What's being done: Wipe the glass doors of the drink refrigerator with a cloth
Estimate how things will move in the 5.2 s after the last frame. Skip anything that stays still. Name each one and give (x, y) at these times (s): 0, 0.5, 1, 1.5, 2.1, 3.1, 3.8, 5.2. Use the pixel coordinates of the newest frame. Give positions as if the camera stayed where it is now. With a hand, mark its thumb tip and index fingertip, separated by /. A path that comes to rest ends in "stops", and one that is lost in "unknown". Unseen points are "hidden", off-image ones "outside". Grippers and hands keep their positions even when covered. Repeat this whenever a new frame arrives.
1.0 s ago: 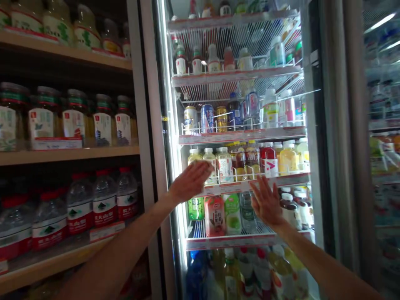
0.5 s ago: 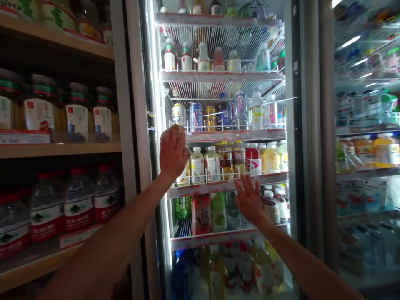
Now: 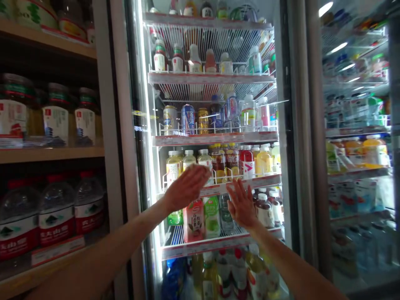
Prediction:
small beige cloth: (202, 172) (202, 166) (202, 156) (227, 158) (285, 155) (239, 174) (256, 163) (270, 124)
left hand: (191, 177)/(200, 163) (204, 180)/(210, 163) (179, 178)/(175, 158) (180, 176)/(175, 158) (180, 176)/(175, 158) (180, 177)/(175, 159) (180, 178)/(175, 161) (154, 156)/(153, 141)
right hand: (229, 199)/(226, 185) (226, 196)/(222, 181) (209, 174)/(205, 163) (231, 170)/(226, 156) (267, 164)/(274, 148) (247, 186)/(241, 173) (242, 180)/(241, 164) (256, 131)/(258, 119)

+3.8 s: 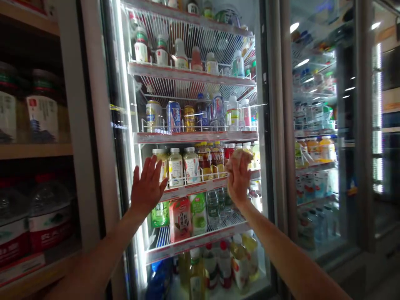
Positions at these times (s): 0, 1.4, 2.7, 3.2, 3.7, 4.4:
small beige cloth: (240, 161) (252, 125) (184, 134) (126, 124) (135, 164) (156, 213)
left hand: (166, 178)/(161, 160) (138, 155)/(136, 139) (180, 134)/(181, 117) (141, 144)/(151, 126) (140, 187)/(151, 171) (151, 228)/(164, 214)
right hand: (227, 177)/(227, 162) (240, 131)/(241, 120) (217, 151)/(215, 140) (217, 152)/(215, 140) (215, 161)/(215, 145) (205, 200)/(199, 187)

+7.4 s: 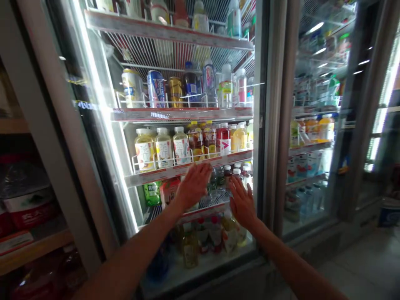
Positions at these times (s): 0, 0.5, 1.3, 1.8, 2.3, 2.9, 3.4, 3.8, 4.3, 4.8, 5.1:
small beige cloth: (201, 173) (219, 169) (236, 155) (220, 179) (219, 196) (252, 199) (230, 195) (209, 205) (159, 237) (142, 242) (159, 225)
left hand: (204, 190)/(212, 175) (218, 181)/(219, 163) (186, 190)/(179, 171) (180, 202)/(174, 185) (177, 213)/(173, 199) (177, 226)/(173, 211) (170, 240)/(166, 223) (151, 248)/(147, 232) (133, 261)/(130, 243) (127, 264)/(122, 246) (155, 246)/(152, 229)
right hand: (232, 197)/(229, 182) (222, 189)/(219, 174) (230, 166)/(228, 153) (218, 194)/(213, 183) (218, 212)/(211, 201) (238, 209)/(239, 196) (217, 215)/(216, 201) (199, 229)/(194, 214) (165, 248)/(154, 238) (149, 251)/(139, 244) (162, 238)/(154, 230)

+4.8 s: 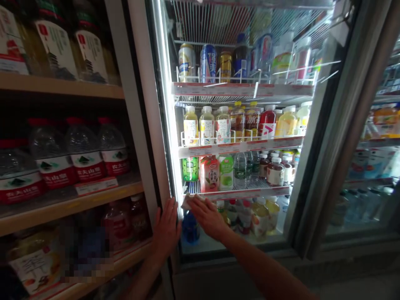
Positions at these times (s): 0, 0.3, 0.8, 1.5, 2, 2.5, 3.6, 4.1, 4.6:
small beige cloth: (191, 203) (206, 191) (224, 168) (221, 175) (222, 156) (226, 159) (214, 136) (202, 115) (208, 103)
left hand: (179, 217)/(178, 201) (203, 207)/(204, 191) (221, 177)/(221, 163) (219, 185)/(225, 171) (220, 170)/(222, 155) (223, 165)/(230, 150) (206, 140)/(216, 124) (204, 128)/(207, 107) (211, 117)/(206, 90)
right hand: (196, 211)/(188, 204) (207, 203)/(200, 195) (245, 186)/(241, 174) (243, 182)/(244, 167) (244, 171)/(249, 155) (245, 170)/(249, 155) (245, 153)/(247, 137) unknown

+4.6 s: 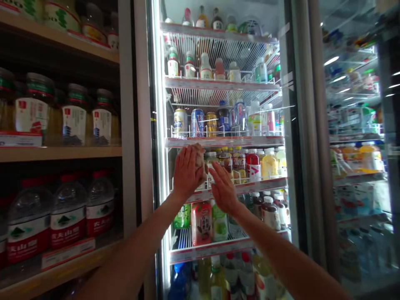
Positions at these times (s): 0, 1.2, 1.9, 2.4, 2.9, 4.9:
small beige cloth: (197, 160) (253, 148) (271, 146) (293, 136) (289, 125) (222, 161)
left hand: (200, 171)/(195, 151) (182, 166)/(173, 148) (183, 166)/(174, 147) (182, 167)/(174, 148) (181, 150)/(169, 134) (190, 191)/(184, 175)
right hand: (213, 183)/(210, 167) (247, 159)/(247, 145) (258, 155)/(259, 140) (274, 138)/(279, 127) (272, 126)/(275, 115) (217, 166)/(216, 161)

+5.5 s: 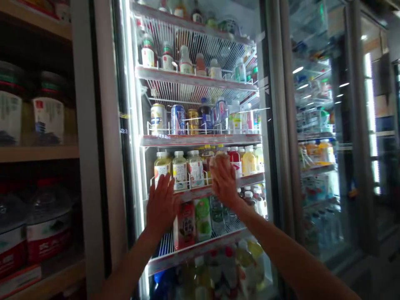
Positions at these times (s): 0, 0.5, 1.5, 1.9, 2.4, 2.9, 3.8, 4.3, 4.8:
small beige cloth: (219, 164) (241, 174) (233, 189) (229, 198) (242, 208) (271, 205) (167, 220) (196, 226) (192, 229)
left hand: (177, 196)/(174, 178) (183, 200)/(181, 182) (183, 216)/(182, 202) (183, 223)/(181, 208) (184, 228)/(183, 213) (185, 236)/(184, 222) (174, 229)/(174, 212) (196, 238)/(205, 222) (195, 239)/(203, 222)
right hand: (219, 177)/(214, 165) (237, 186)/(233, 174) (228, 203)/(227, 188) (226, 211)/(223, 198) (238, 220)/(233, 207) (256, 212)/(261, 199) (229, 218)/(232, 203) (228, 219)/(231, 203) (221, 229)/(215, 212)

